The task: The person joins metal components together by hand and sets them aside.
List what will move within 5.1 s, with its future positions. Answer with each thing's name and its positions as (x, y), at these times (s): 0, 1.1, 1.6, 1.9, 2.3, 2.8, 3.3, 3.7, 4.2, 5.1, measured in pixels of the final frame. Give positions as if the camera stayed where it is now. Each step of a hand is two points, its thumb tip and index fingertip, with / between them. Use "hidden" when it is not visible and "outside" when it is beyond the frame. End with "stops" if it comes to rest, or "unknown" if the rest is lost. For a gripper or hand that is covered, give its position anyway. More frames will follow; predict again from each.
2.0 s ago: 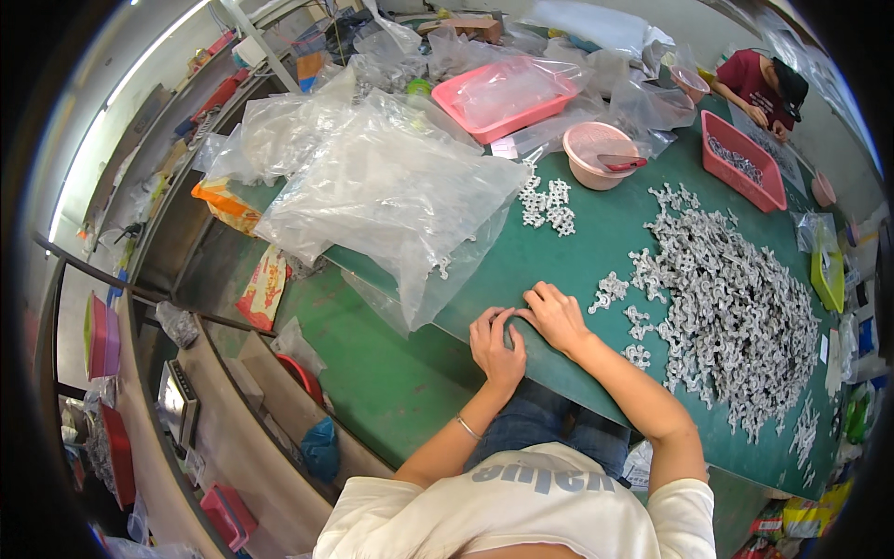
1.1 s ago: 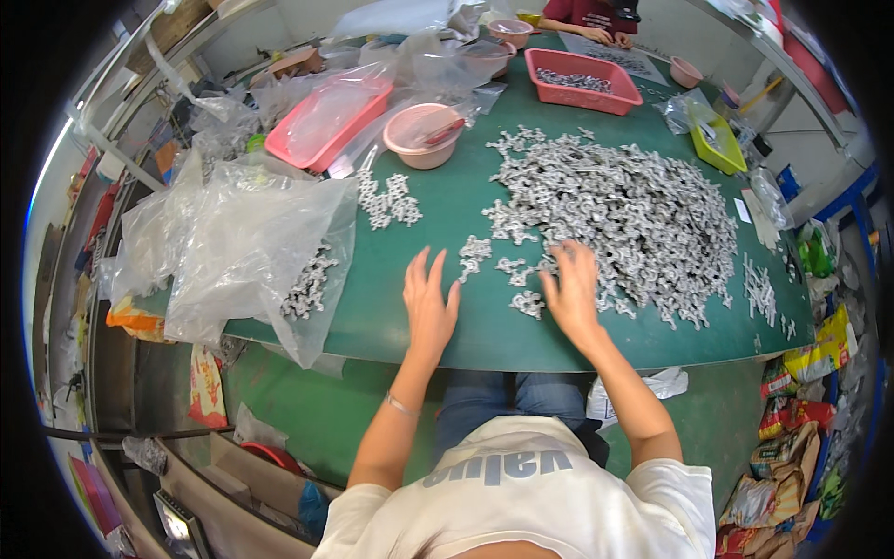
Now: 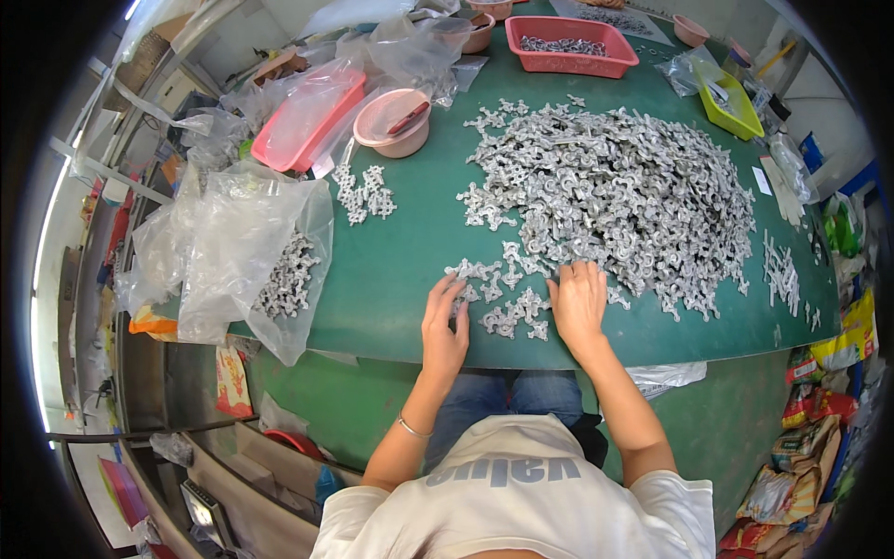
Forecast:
gray cross-shaped metal part: hidden (566, 350) (576, 365) (579, 371) (577, 374) (573, 382) (572, 382) (572, 384) (563, 370) (504, 353)
left hand: (463, 305)/(465, 285) (543, 354)/(546, 334) (544, 366)/(552, 366) (556, 381)/(563, 374) (550, 388)/(554, 371) (556, 398)/(551, 367) (558, 402)/(553, 372) (555, 401)/(550, 381) (544, 373)/(549, 364) (527, 353)/(530, 328)
right hand: (558, 281)/(564, 276) (590, 347)/(578, 342) (598, 353)/(589, 350) (599, 361)/(590, 355) (598, 374)/(592, 361) (597, 372)/(588, 361) (592, 373)/(583, 363) (594, 376)/(587, 369) (580, 367)/(577, 373) (573, 336)/(563, 336)

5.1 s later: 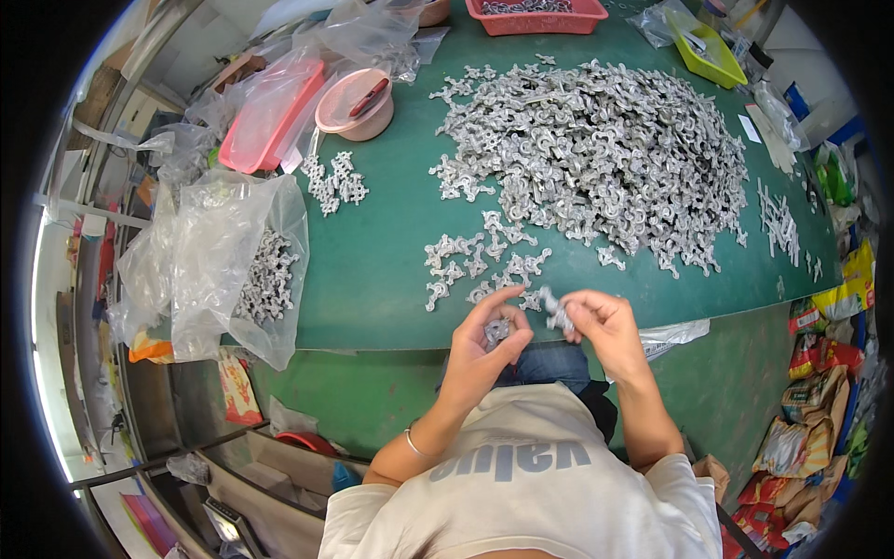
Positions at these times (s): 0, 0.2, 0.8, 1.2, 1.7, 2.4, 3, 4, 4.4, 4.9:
gray cross-shaped metal part: (496, 331) (507, 336) (505, 356) (504, 364) (508, 367) (416, 340) (471, 374) hidden hidden hidden
gray cross-shaped metal part: (556, 312) (556, 341) (564, 353) (571, 357) (573, 359) hidden hidden hidden hidden hidden
gray cross-shaped metal part: hidden hidden hidden hidden hidden (519, 302) (530, 352) (291, 277) (353, 295) (488, 329)
gray cross-shaped metal part: hidden hidden hidden hidden hidden hidden hidden hidden (542, 269) (534, 314)
left hand: (521, 328)/(522, 301) (544, 345)/(549, 321) (550, 368)/(544, 343) (537, 351)/(543, 367) (539, 355)/(543, 370) (438, 322)/(436, 296) (507, 365)/(511, 334) (293, 288)/(291, 278) (436, 294)/(439, 278) (521, 329)/(523, 305)
right hand: (569, 305)/(558, 305) (565, 337)/(551, 333) (578, 366)/(583, 337) (592, 350)/(588, 352) (598, 344)/(589, 351) (531, 314)/(524, 290) (543, 354)/(530, 331) (557, 273)/(557, 254) (562, 271)/(564, 268) (559, 310)/(552, 325)

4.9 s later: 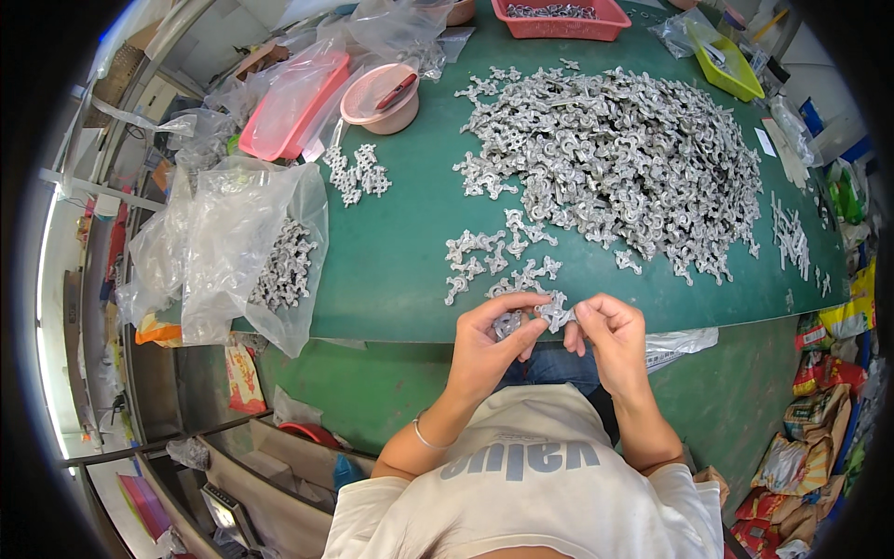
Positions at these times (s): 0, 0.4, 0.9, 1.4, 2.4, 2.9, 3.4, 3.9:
gray cross-shaped metal part: (508, 324) (499, 349) (498, 359) hidden hidden hidden (565, 345) (569, 368)
gray cross-shaped metal part: (555, 312) (552, 344) (556, 351) (590, 362) (608, 362) (610, 368) (632, 366) (631, 375)
left hand: (541, 325)/(544, 302) (529, 343)/(543, 324) (529, 349)/(544, 340) (565, 345)/(592, 341) (584, 344)/(610, 345) (597, 341)/(618, 353) (605, 355)/(628, 338) (607, 372)/(625, 358)
right hand: (579, 309)/(570, 323) (566, 357)/(579, 337) (571, 367)/(585, 351) (574, 392)/(610, 380) (589, 388)/(625, 383) (572, 414)/(615, 392) (651, 367)/(637, 370) (652, 382)/(638, 380)

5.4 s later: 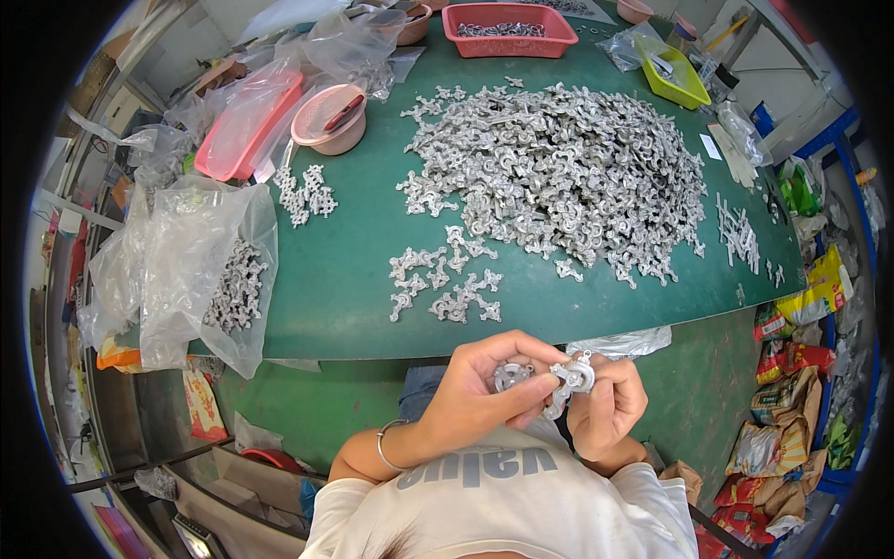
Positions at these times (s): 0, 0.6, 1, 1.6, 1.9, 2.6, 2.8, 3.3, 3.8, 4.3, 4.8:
gray cross-shaped metal part: (571, 379) (573, 378) (509, 355) (455, 338) (459, 335) (469, 378) (477, 390) (494, 411) (533, 412) (542, 419) (536, 406)
gray cross-shaped metal part: hidden hidden hidden (503, 280) (512, 310) (525, 357) (531, 365) (540, 376) (590, 373) (606, 380) (598, 383)
left hand: (550, 382)/(563, 363) (552, 381)/(567, 362) (514, 338)/(530, 337) (473, 328)/(479, 311) (485, 329)/(486, 309) (507, 371)/(502, 353) (518, 385)/(511, 363) (536, 404)/(532, 384) (578, 401)/(580, 386) (595, 409)/(594, 394) (590, 407)/(587, 385)
right hand: (602, 383)/(584, 383) (605, 377)/(586, 378) (531, 345)/(530, 342) (522, 284)/(525, 283) (534, 298)/(531, 306) (547, 335)/(545, 345) (549, 338)/(548, 351) (555, 347)/(556, 360) (608, 352)/(584, 351) (633, 361)/(609, 358) (629, 364)/(612, 362)

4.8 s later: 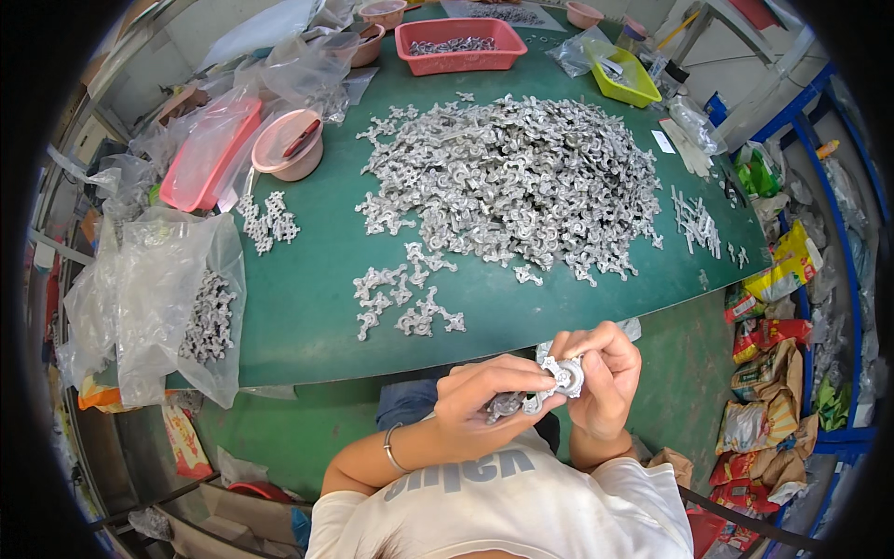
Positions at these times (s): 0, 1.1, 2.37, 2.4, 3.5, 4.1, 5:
gray cross-shaped metal part: (562, 377) (204, 341) (412, 364) (412, 365) hidden (437, 386) (423, 372)
gray cross-shaped metal part: (439, 263) (439, 263) (459, 345) (460, 345) (470, 357) (474, 355) (477, 361)
left hand: (558, 401)/(550, 380) (213, 325)/(203, 322) (449, 356)/(447, 330) (449, 356)/(447, 329) (442, 336)/(457, 354) (443, 333)/(469, 346) (453, 353)/(479, 339)
right hand: (590, 356)/(573, 355) (469, 295)/(469, 284) (486, 347)/(484, 335) (486, 348)/(484, 336) (497, 346)/(495, 360) (506, 355)/(498, 362) (490, 392)/(499, 371)

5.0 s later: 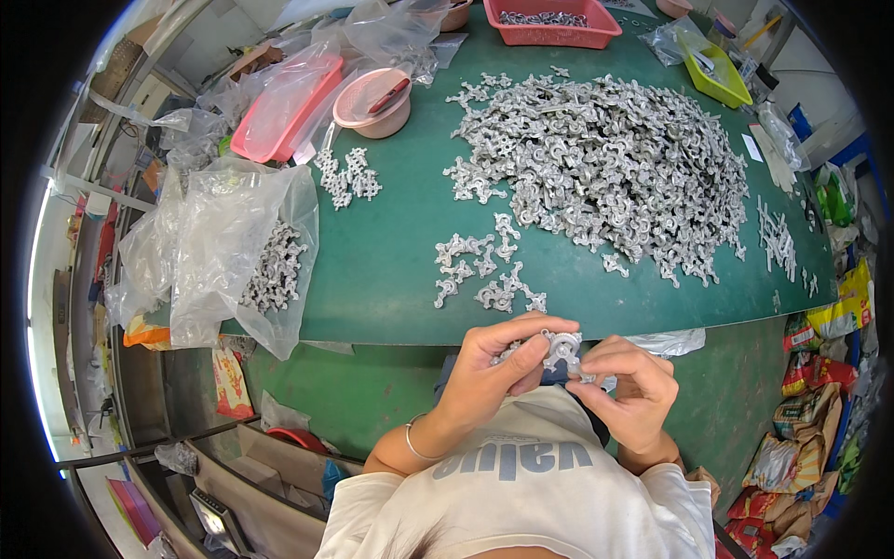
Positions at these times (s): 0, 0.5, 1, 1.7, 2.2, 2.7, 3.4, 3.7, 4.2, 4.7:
gray cross-shaped metal part: (506, 354) (506, 344) (504, 344) (504, 360) (509, 359) (552, 363) (561, 369) (534, 348) hidden hidden
gray cross-shaped metal part: (563, 349) (556, 342) (554, 337) (549, 347) (563, 344) (623, 365) (631, 372) (603, 344) (537, 338) (485, 333)
left hand: (542, 338)/(569, 327) (535, 324)/(564, 316) (532, 328)/(558, 309) (524, 329)/(553, 307) (540, 332)/(566, 314) (600, 364)/(614, 344) (606, 379)/(618, 357) (576, 353)/(585, 333) (272, 279)/(264, 277) (514, 324)/(514, 294)
right hand: (569, 384)/(585, 364) (562, 370)/(574, 348) (571, 361)/(577, 350) (566, 371)/(577, 364) (577, 366)/(592, 361) (631, 391)/(648, 369) (658, 397)/(660, 368) (622, 361)/(625, 335) (541, 306)/(545, 284) (560, 309)/(552, 312)

